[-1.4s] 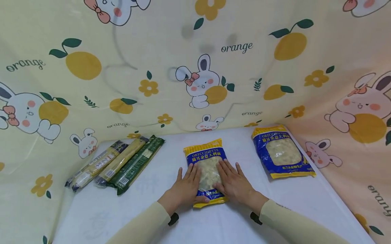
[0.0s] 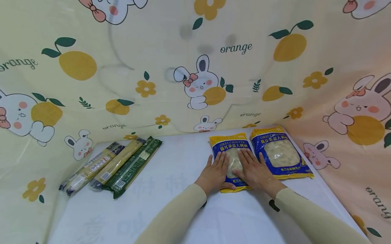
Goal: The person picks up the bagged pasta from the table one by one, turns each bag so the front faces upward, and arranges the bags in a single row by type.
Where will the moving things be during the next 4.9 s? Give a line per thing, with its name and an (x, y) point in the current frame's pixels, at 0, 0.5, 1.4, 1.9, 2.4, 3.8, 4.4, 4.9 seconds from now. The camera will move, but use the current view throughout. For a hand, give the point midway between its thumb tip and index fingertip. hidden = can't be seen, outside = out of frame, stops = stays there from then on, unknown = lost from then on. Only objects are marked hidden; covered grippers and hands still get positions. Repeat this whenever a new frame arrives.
green and red spaghetti pack: (134, 167) (134, 167) (134, 166) (137, 165) (145, 168) (183, 185) stops

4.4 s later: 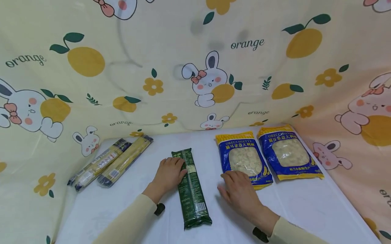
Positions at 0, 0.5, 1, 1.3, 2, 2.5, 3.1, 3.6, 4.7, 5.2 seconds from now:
green and red spaghetti pack: (191, 186) (190, 186) (189, 185) (190, 183) (191, 171) (200, 167) (203, 168) (208, 165) (194, 173) (194, 173)
left hand: (190, 165) (193, 151) (192, 151) (191, 147) (193, 131) (195, 128) (202, 130) (202, 128) (182, 137) (183, 137)
right hand: (224, 181) (206, 214) (206, 214) (207, 214) (208, 196) (215, 193) (214, 196) (215, 191) (208, 187) (208, 185)

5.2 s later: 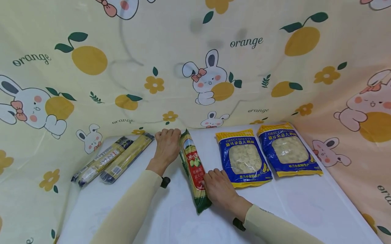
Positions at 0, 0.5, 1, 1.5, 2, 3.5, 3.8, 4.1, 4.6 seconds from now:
green and red spaghetti pack: (194, 169) (194, 173) (195, 173) (197, 174) (196, 178) (195, 178) (196, 175) (202, 168) (209, 160)
left hand: (183, 135) (182, 137) (185, 139) (187, 140) (188, 145) (201, 190) (202, 187) (206, 180) (213, 171)
right hand: (208, 182) (210, 184) (211, 184) (211, 183) (210, 184) (208, 198) (209, 196) (213, 189) (218, 176)

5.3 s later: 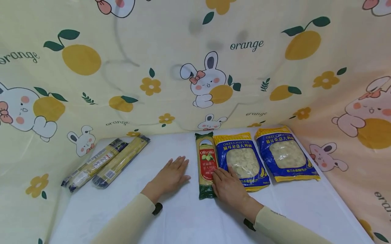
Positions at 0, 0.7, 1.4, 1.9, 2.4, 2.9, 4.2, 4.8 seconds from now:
clear spaghetti pack with navy label: (122, 161) (123, 161) (124, 161) (142, 166) (161, 171) (162, 172) (177, 181) (178, 188)
left hand: (192, 169) (129, 157) (134, 163) (151, 168) (164, 169) (160, 168) (183, 173) (181, 182)

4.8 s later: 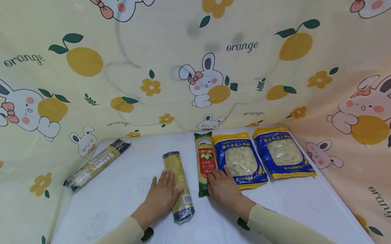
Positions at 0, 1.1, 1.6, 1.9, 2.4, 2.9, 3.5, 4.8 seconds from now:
clear spaghetti pack with navy label: (178, 186) (178, 185) (178, 185) (178, 182) (180, 173) (186, 168) (187, 168) (180, 170)
left hand: (181, 180) (184, 153) (181, 152) (180, 146) (184, 135) (187, 130) (190, 131) (179, 134)
right hand: (213, 180) (192, 211) (192, 211) (191, 208) (193, 197) (197, 190) (197, 191) (192, 185)

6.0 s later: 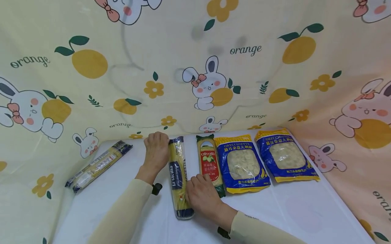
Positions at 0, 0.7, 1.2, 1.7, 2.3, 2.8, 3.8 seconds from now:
clear spaghetti pack with navy label: (180, 177) (180, 179) (182, 182) (183, 182) (183, 181) (186, 172) (188, 167)
left hand: (171, 140) (172, 144) (174, 146) (185, 168) (197, 189) (197, 179) (199, 175)
right hand: (192, 190) (193, 188) (196, 186) (211, 179) stops

